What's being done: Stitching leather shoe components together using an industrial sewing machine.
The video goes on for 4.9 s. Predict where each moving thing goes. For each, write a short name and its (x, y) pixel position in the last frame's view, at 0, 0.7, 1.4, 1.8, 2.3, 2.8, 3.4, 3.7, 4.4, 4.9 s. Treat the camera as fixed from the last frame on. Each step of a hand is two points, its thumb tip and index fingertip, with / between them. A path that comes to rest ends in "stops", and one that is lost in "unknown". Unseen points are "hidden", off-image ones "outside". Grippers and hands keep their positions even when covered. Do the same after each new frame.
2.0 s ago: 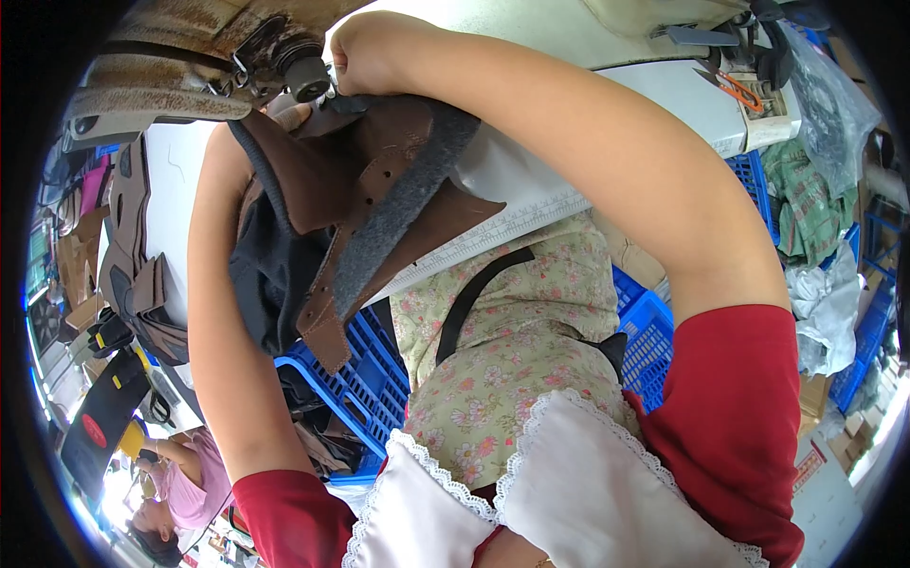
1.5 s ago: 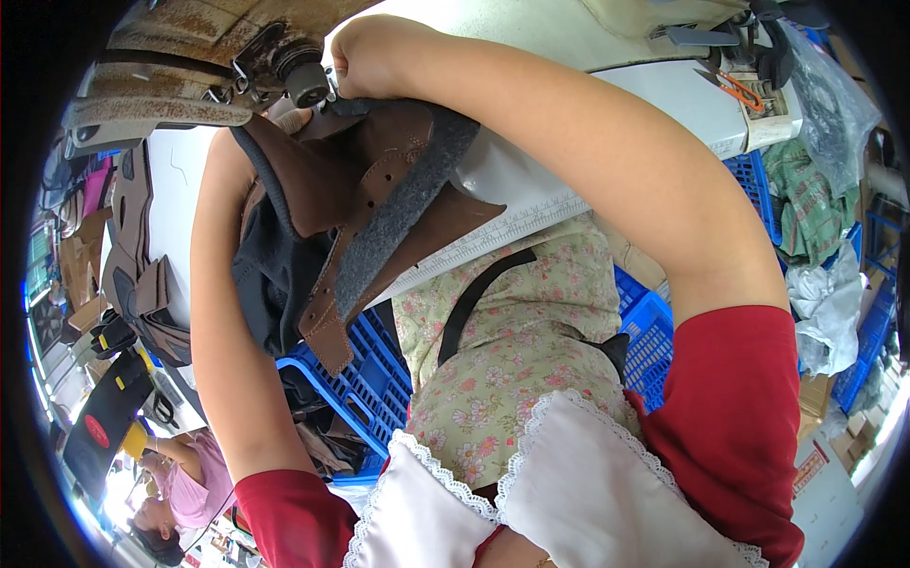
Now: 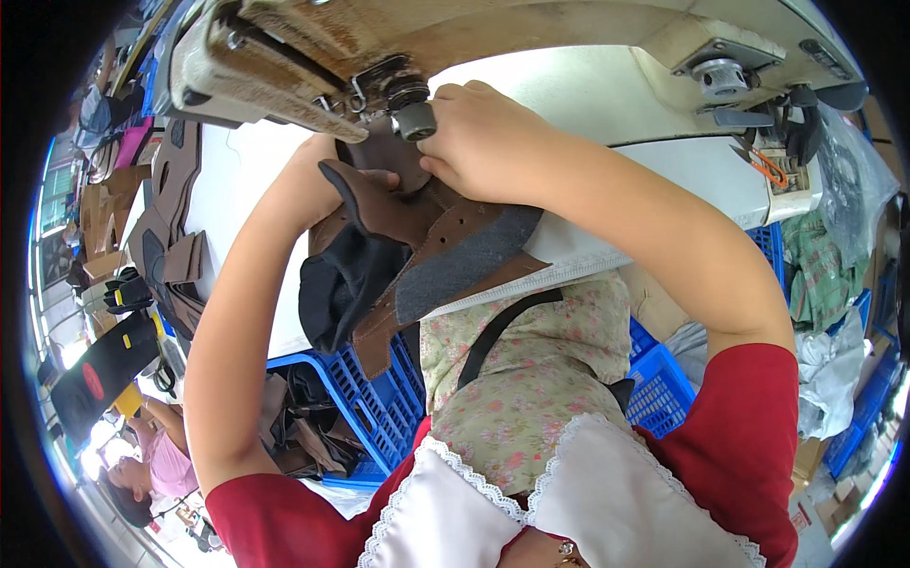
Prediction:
brown leather shoe upper with black lining: (401, 248) (398, 235) (386, 223) (372, 209) (362, 197) (349, 206) (347, 196) (348, 195) (329, 184) (316, 166)
dark gray fabric strip: (466, 263) (463, 255) (441, 254) (426, 243) (414, 226) (411, 156) (421, 168) (423, 176) (402, 188) (399, 178)
left hand: (395, 185)/(372, 136) (388, 169)/(377, 126) (374, 159)/(361, 128) (380, 145)/(366, 120) (341, 114)/(338, 100) (460, 293)/(454, 243) (442, 163)/(439, 138) (444, 180)/(442, 155) (431, 188)/(431, 156) (410, 188)/(426, 150)
right hand: (431, 164)/(446, 154) (432, 170)/(446, 150) (435, 180)/(438, 152) (429, 167)/(423, 136) (427, 157)/(421, 124) (467, 139)/(453, 120) (474, 142)/(447, 125) (478, 148)/(449, 135) (483, 173)/(436, 143) (471, 178)/(425, 143)

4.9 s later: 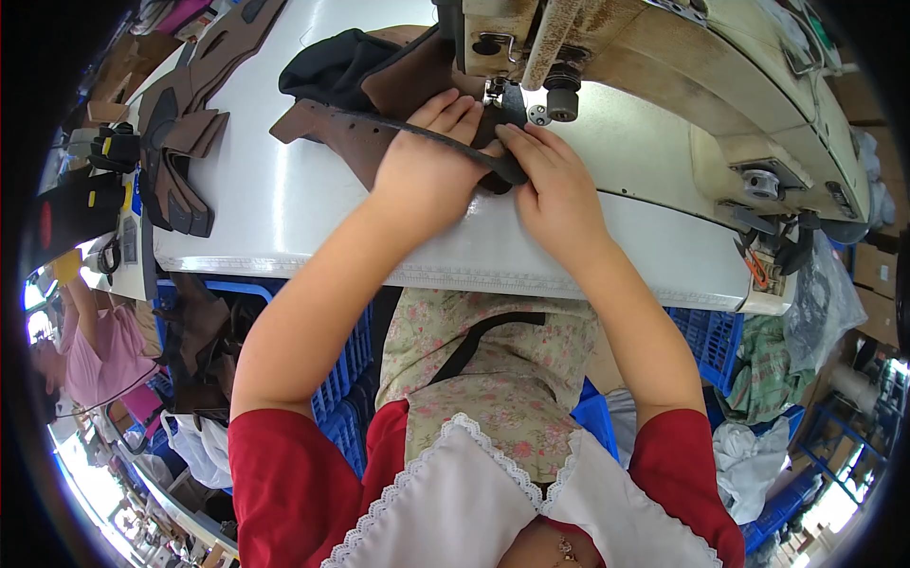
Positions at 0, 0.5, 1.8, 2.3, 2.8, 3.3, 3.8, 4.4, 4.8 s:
brown leather shoe upper with black lining: (391, 99) (391, 94) (392, 66) (403, 82) (393, 75) (397, 70) (395, 71) (397, 66) (401, 52)
dark gray fabric strip: (462, 149) (466, 151) (462, 122) (434, 158) (471, 184) (469, 182) (469, 182) (468, 180) (463, 163)
left hand: (465, 162)/(497, 137) (458, 161)/(481, 148) (442, 126)/(465, 122) (442, 259)/(462, 239) (424, 142)/(471, 136) (427, 139)/(466, 142) (422, 139)/(467, 141) (424, 134)/(468, 137) (424, 115)/(466, 122)
right hand: (524, 179)/(503, 130) (533, 178)/(508, 142) (510, 163)/(496, 125) (510, 174)/(495, 141) (510, 182)/(496, 156) (506, 191)/(489, 162) (512, 193)/(487, 165) (505, 195)/(484, 170) (504, 182)/(483, 154)

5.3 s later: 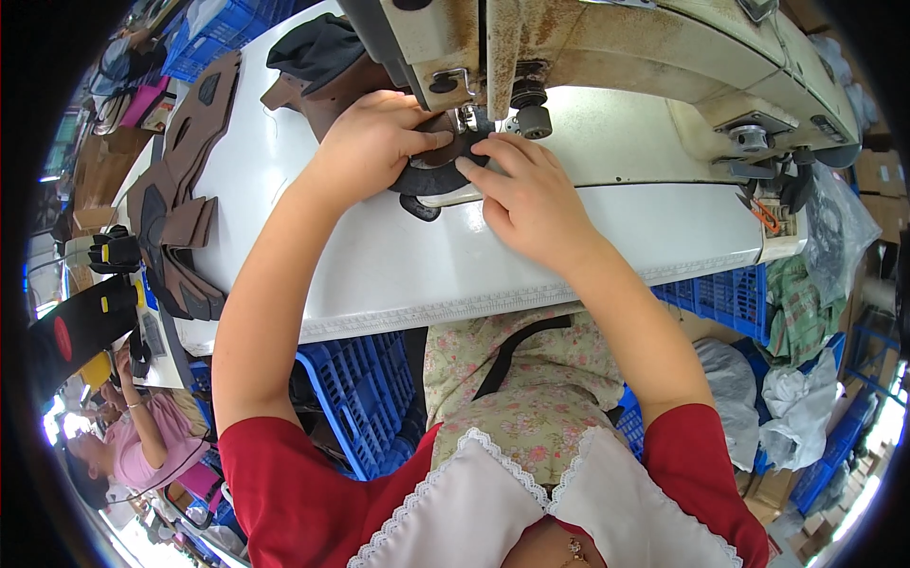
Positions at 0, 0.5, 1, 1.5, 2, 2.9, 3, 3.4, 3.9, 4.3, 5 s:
brown leather shoe upper with black lining: (363, 88) (357, 87) (356, 88) (354, 88) (342, 102) (336, 109) (336, 110) (330, 119) (324, 135) (340, 141) (327, 122)
dark gray fabric strip: (448, 176) (447, 175) (450, 164) (453, 161) (452, 158) (452, 163) (454, 160) (457, 157) (462, 150) (425, 164) (426, 145)
left hand: (404, 143)/(444, 137) (410, 145)/(444, 134) (417, 140)/(448, 125) (415, 140)/(448, 124) (412, 145)/(449, 121) (412, 152)/(446, 127) (414, 149)/(451, 125) (422, 141)/(446, 124) (426, 138)/(430, 134) (381, 224)/(392, 201) (361, 191)/(385, 131)
right hand: (495, 197)/(465, 165) (492, 198)/(471, 167) (493, 184)/(477, 159) (501, 174)/(484, 155) (490, 179)/(482, 156) (484, 187)/(483, 157) (485, 184)/(485, 153) (486, 178)/(487, 142) (488, 178)/(496, 141) (486, 180)/(493, 143) (452, 162)/(452, 146)

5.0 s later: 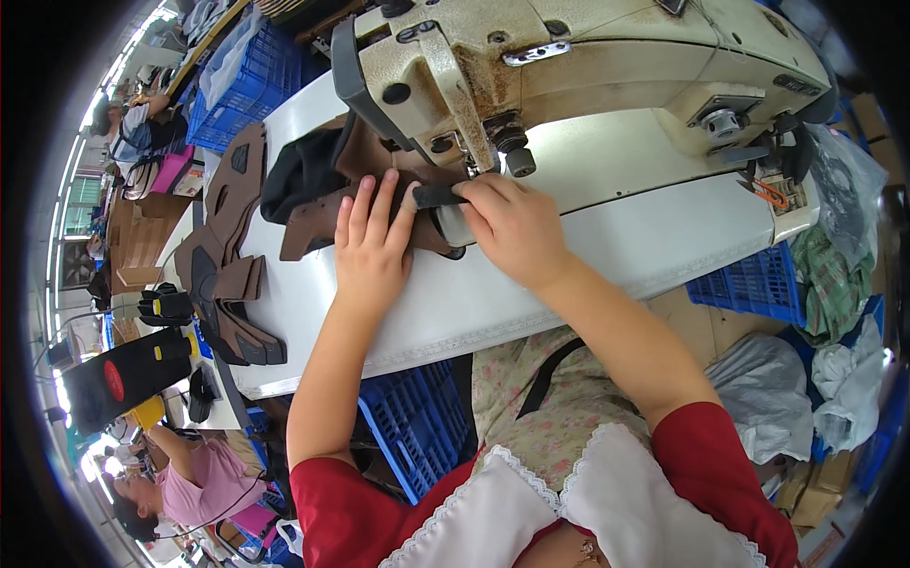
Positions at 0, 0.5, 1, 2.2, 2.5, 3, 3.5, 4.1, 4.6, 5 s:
brown leather shoe upper with black lining: (355, 185) (349, 191) (354, 197) (375, 235) (379, 242) (378, 245) (393, 244) (387, 259) (403, 260) (404, 262)
dark gray fabric strip: (444, 195) (446, 223) (447, 231) (465, 226) (473, 224) (472, 223) (472, 219) (468, 229) (474, 233) (476, 232)
left hand: (395, 241)/(407, 187) (395, 244)/(407, 207) (403, 255)/(414, 216) (445, 272)/(438, 261) (461, 264)/(452, 257) (468, 265)/(456, 252) (330, 116)/(347, 109) (396, 219)/(388, 156) (457, 209)/(453, 154) (458, 203)/(455, 159)
right hand: (469, 206)/(466, 192) (473, 232)/(463, 217) (466, 247)/(455, 213) (486, 238)/(476, 207) (495, 233)/(480, 201) (493, 233)/(475, 202) (487, 231)/(474, 202) (490, 233)/(473, 202) (490, 241)/(478, 215) (493, 236)/(479, 211)

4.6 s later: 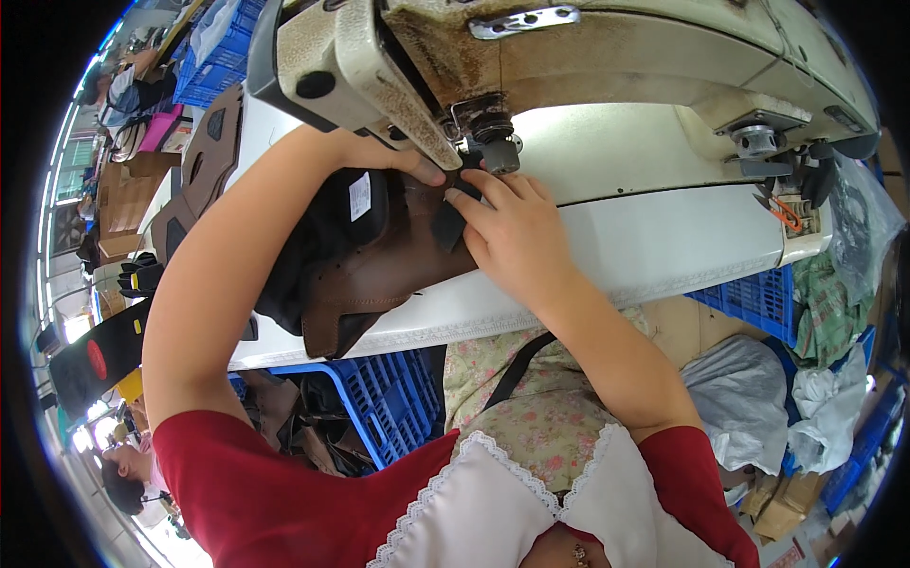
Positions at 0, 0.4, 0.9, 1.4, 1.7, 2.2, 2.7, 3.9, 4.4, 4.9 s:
brown leather shoe upper with black lining: (373, 241) (374, 243) (387, 248) (398, 239) (402, 239) (407, 245) (417, 237) stops
dark gray fabric strip: (452, 216) (454, 215) (456, 207) (466, 195) (470, 193) (476, 193) (482, 181) (483, 176) stops
left hand: (435, 187)/(438, 123) (437, 180)/(440, 129) (445, 184)/(417, 140) (449, 171)/(415, 130) (455, 169)/(417, 136) (450, 165)/(442, 137) (454, 154)/(433, 121) (440, 172)/(429, 138) (445, 167)/(428, 132) (439, 176)/(415, 134)
right hand: (470, 225)/(458, 196) (473, 221)/(459, 192) (480, 217)/(461, 194) (494, 196)/(468, 176) (499, 195)/(469, 174) (498, 188)/(471, 176) (507, 170)/(472, 159) (506, 174)/(483, 169) (509, 163)/(485, 159) (507, 177)/(485, 170)

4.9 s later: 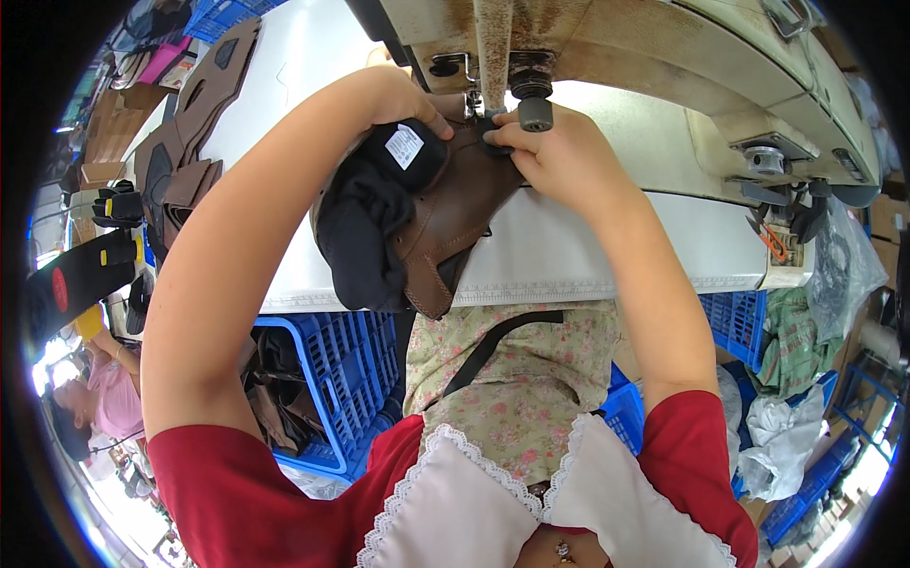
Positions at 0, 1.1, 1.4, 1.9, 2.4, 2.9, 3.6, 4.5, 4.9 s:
brown leather shoe upper with black lining: (412, 196) (413, 178) (405, 177) (400, 163) (381, 141) (369, 127) (373, 138) (377, 153) (372, 165)
dark gray fabric strip: (493, 139) (497, 122) (490, 121) (487, 117) (484, 123) (483, 138) (493, 124) (480, 143) (481, 128)
left hand: (444, 138)/(425, 96) (418, 95)/(419, 68) (375, 76)/(368, 54) (490, 245)/(500, 191) (444, 193)/(459, 137) (407, 187)/(441, 142) (454, 193)/(464, 140) (460, 183)/(454, 150) (453, 193)/(458, 158)
right hand: (515, 150)/(495, 139) (523, 129)/(496, 117) (512, 134)/(487, 120) (503, 127)/(485, 116) (511, 146)/(493, 105) (482, 182)/(505, 149) (479, 191)/(494, 179) (513, 151)/(477, 128) (508, 158)/(479, 142)

